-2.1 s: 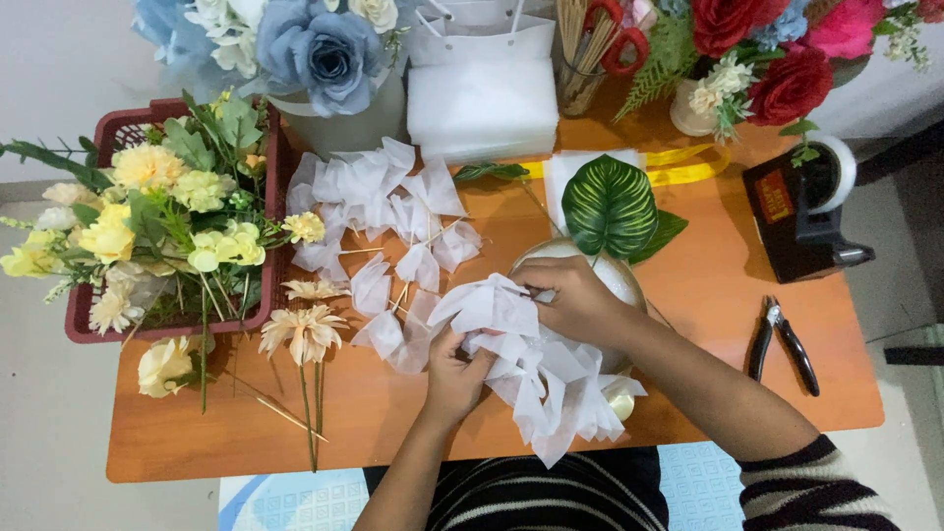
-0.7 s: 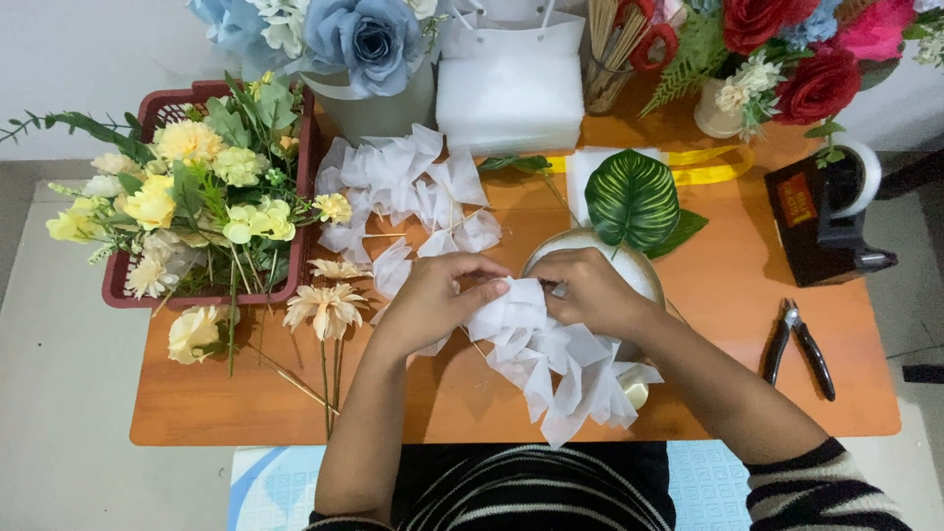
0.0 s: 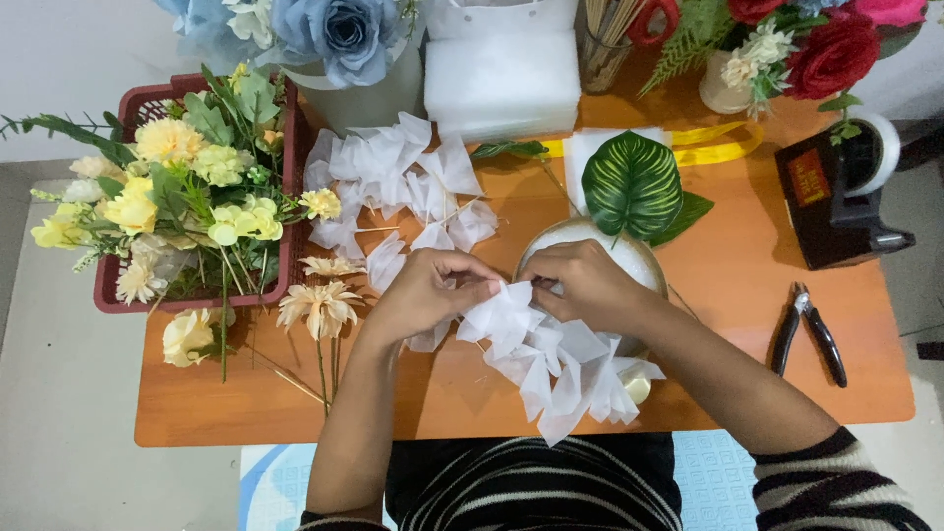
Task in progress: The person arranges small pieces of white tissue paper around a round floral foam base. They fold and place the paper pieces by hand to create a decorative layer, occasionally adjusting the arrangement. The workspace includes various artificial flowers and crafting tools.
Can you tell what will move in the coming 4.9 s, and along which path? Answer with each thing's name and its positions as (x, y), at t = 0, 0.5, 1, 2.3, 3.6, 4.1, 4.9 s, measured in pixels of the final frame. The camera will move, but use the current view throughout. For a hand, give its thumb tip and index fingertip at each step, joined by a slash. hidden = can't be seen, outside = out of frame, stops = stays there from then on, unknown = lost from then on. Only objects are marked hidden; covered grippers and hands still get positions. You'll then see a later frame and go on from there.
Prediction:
white tissue paper pick: (432, 239) (432, 239) (432, 239) (432, 239) (432, 239) (432, 239) (476, 259)
left hand: (500, 292)/(505, 283) (504, 293)/(508, 285) (512, 290)/(510, 282) (493, 337)/(494, 287) (486, 316)/(489, 295) (424, 290)/(441, 279) (475, 257)/(459, 260)
right hand: (530, 291)/(522, 288) (524, 301)/(524, 288) (522, 305)/(523, 291) (520, 320)/(507, 293) (506, 254)/(503, 247) (542, 238)/(535, 236) (524, 266)/(515, 238)

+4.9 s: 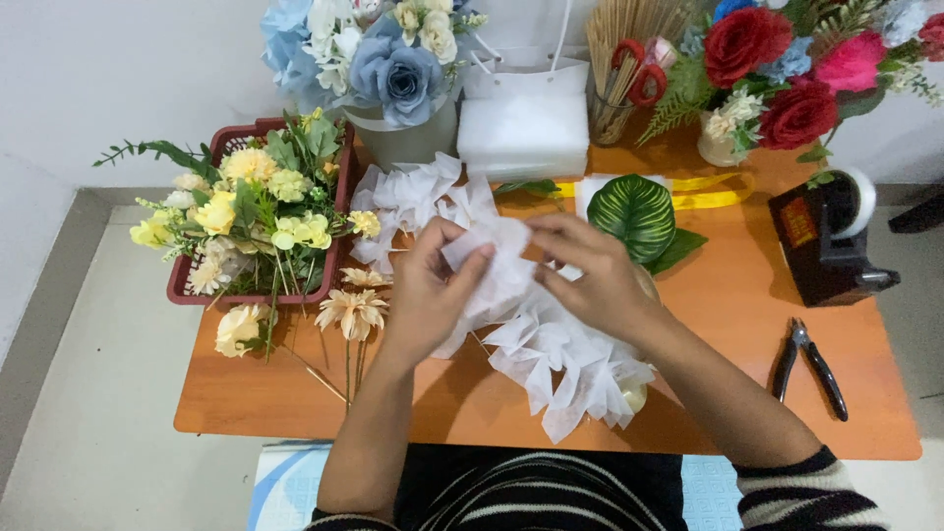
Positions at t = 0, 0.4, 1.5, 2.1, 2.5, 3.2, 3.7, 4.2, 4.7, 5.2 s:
white tissue paper pick: (491, 263) (536, 269) (510, 234) (491, 268) (495, 241) (483, 253) (484, 254) (479, 258) (478, 256) (484, 269)
left hand: (490, 250)/(476, 253) (527, 272)/(505, 240) (526, 295)/(527, 288) (521, 311)/(521, 296) (527, 304)/(529, 294) (524, 292)/(526, 286) (480, 280)/(484, 279) (512, 270)/(507, 261) (523, 277)/(517, 267) (526, 281)/(519, 271)
right hand: (530, 263)/(523, 237) (559, 274)/(560, 286) (541, 262)/(538, 251) (532, 268)/(522, 257) (530, 264)/(521, 255) (525, 266)/(516, 260) (524, 268)/(516, 264) (526, 274)/(525, 271) (532, 268)/(534, 270) (530, 281)/(537, 281)

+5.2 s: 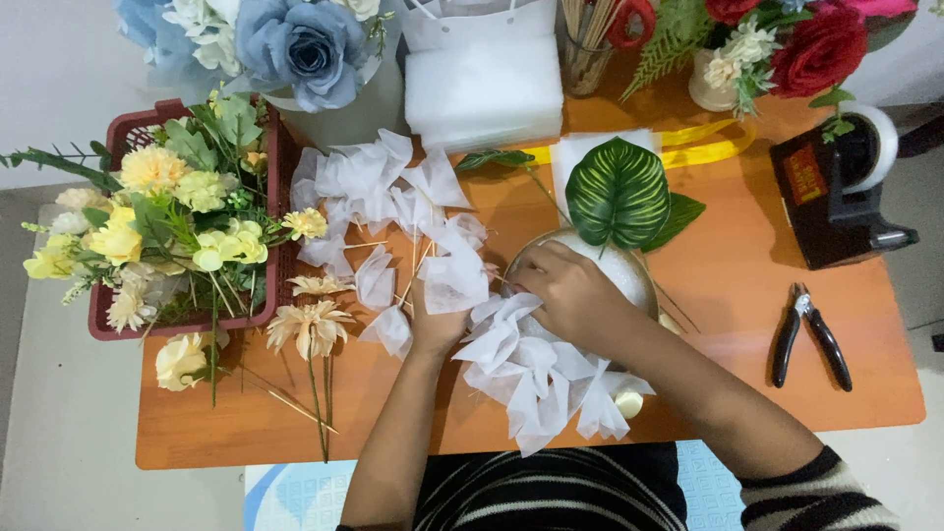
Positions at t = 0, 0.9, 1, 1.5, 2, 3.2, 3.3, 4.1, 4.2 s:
white tissue paper pick: (453, 274) (468, 286) (469, 285) (475, 288) (473, 281) (490, 289) (491, 288) (480, 286) (480, 286)
left hand: (503, 283)/(493, 272) (509, 285)/(495, 281) (507, 287)/(492, 281) (502, 290)/(481, 295) (499, 297)/(485, 270) (500, 300)/(496, 282) (499, 300)/(497, 284) (479, 324)/(466, 236) (442, 290)/(442, 227)
right hand: (507, 289)/(515, 287) (506, 291)/(508, 285) (506, 291)/(508, 284) (504, 293)/(508, 284) (507, 299)/(509, 280) (508, 303)/(512, 286) (511, 300)/(511, 284) (546, 272)/(521, 238) (539, 267)/(516, 224)

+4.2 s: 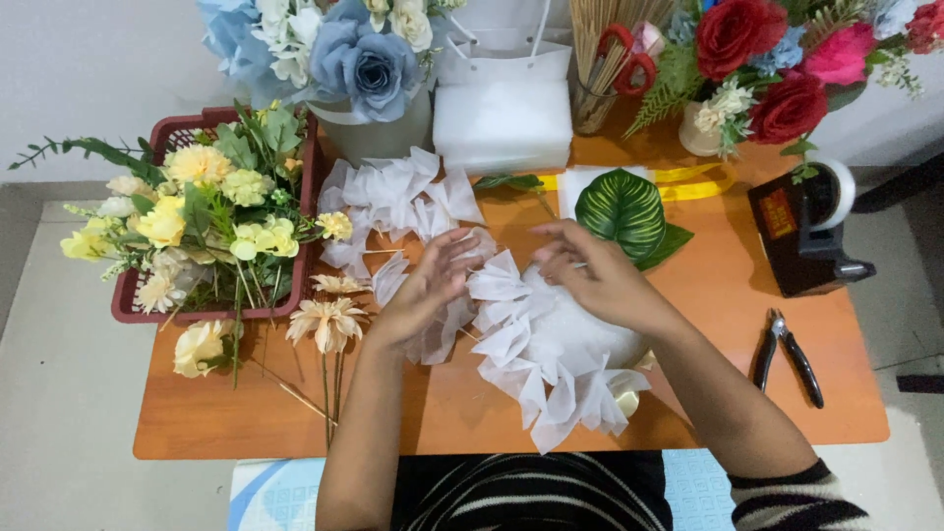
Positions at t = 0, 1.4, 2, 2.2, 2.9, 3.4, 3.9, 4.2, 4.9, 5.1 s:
left hand: (468, 279)/(467, 228) (497, 300)/(493, 292) (507, 313)/(471, 265) (498, 306)/(471, 269) (491, 314)/(477, 253) (500, 311)/(497, 290) (457, 295)/(457, 272) (431, 258)/(422, 252) (424, 241)/(417, 242) (405, 243)/(397, 244)
right hand: (554, 266)/(534, 228) (521, 312)/(530, 295) (519, 310)/(527, 297) (506, 310)/(513, 287) (538, 303)/(526, 286) (519, 297)/(509, 287) (566, 254)/(565, 251) (550, 269)/(552, 277) (547, 272)/(561, 285) (546, 276)/(563, 288)

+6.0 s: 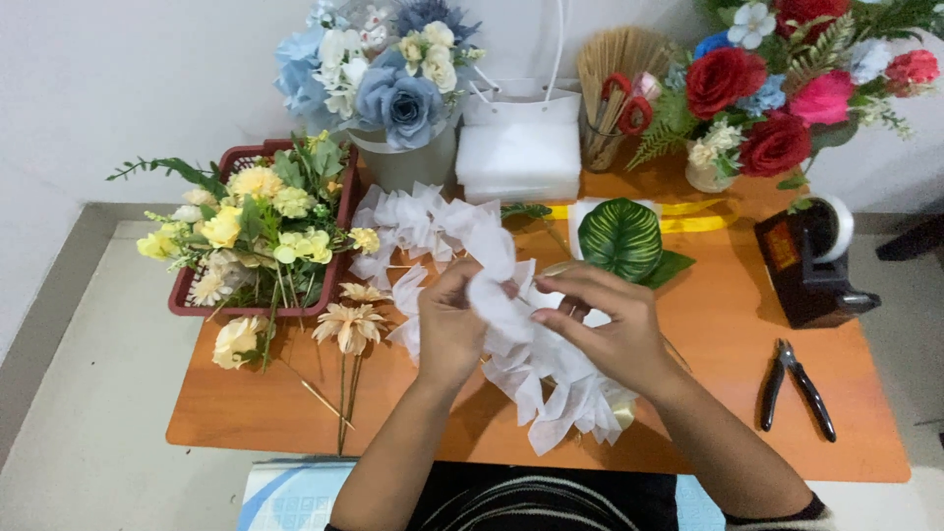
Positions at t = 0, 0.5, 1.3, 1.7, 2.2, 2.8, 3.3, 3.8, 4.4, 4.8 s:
white tissue paper pick: (497, 280) (545, 256) (564, 270) (560, 256) (573, 262) (560, 218) (524, 225) (528, 224) (528, 222) (520, 221)
left hand: (520, 282)/(508, 283) (557, 300)/(537, 268) (537, 290)/(542, 288) (510, 254)/(522, 239) (544, 268)/(548, 223) (550, 223)/(541, 175) (509, 277)/(508, 248) (522, 301)/(521, 293) (520, 301)/(524, 286) (512, 305)/(525, 285)
right hand: (532, 312)/(535, 279) (556, 290)/(561, 287) (569, 302)/(574, 301) (557, 294)/(554, 286) (575, 292)/(567, 299) (557, 263)/(558, 256) (539, 270)/(540, 262) (543, 264)/(550, 268) (543, 266)/(545, 262) (539, 266)/(539, 262)

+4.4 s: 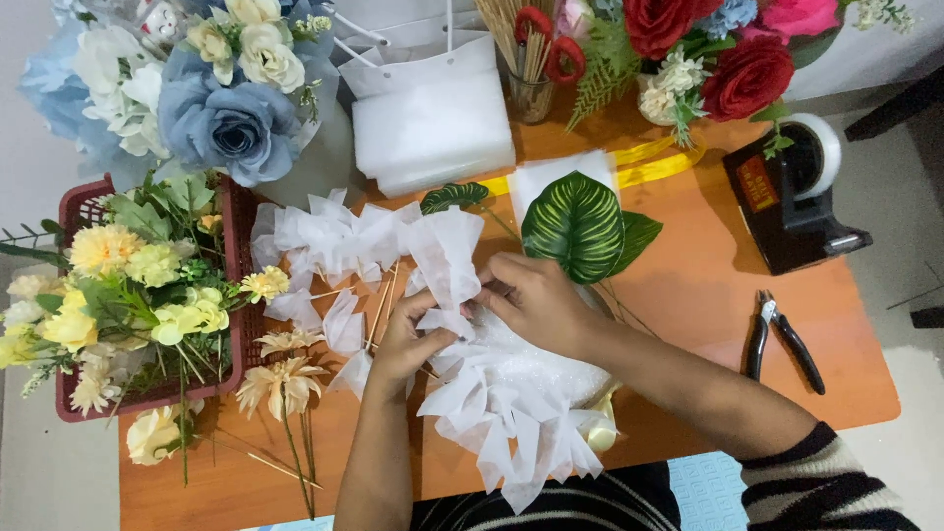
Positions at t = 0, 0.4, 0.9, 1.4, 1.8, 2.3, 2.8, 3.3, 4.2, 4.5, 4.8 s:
white tissue paper pick: (447, 255) (437, 261) (423, 271) (433, 272) (440, 270) (439, 273) (433, 278) (441, 287) (447, 301) stops
left hand: (465, 333)/(466, 310) (456, 334)/(467, 307) (462, 334)/(462, 301) (460, 330)/(443, 272) (418, 293)/(436, 270) (462, 298)/(457, 269) (455, 293)/(448, 269) (466, 301)/(462, 282) (462, 317)/(456, 291) (471, 320)/(464, 288) (469, 318)/(467, 289)
right hand: (482, 291)/(483, 286) (475, 296)/(475, 293) (464, 301)/(459, 301) (472, 306)/(470, 308) (474, 304)/(478, 310) (477, 305)/(479, 309) (484, 313)/(477, 309) (485, 315)/(479, 308) (489, 313)/(496, 318) stops

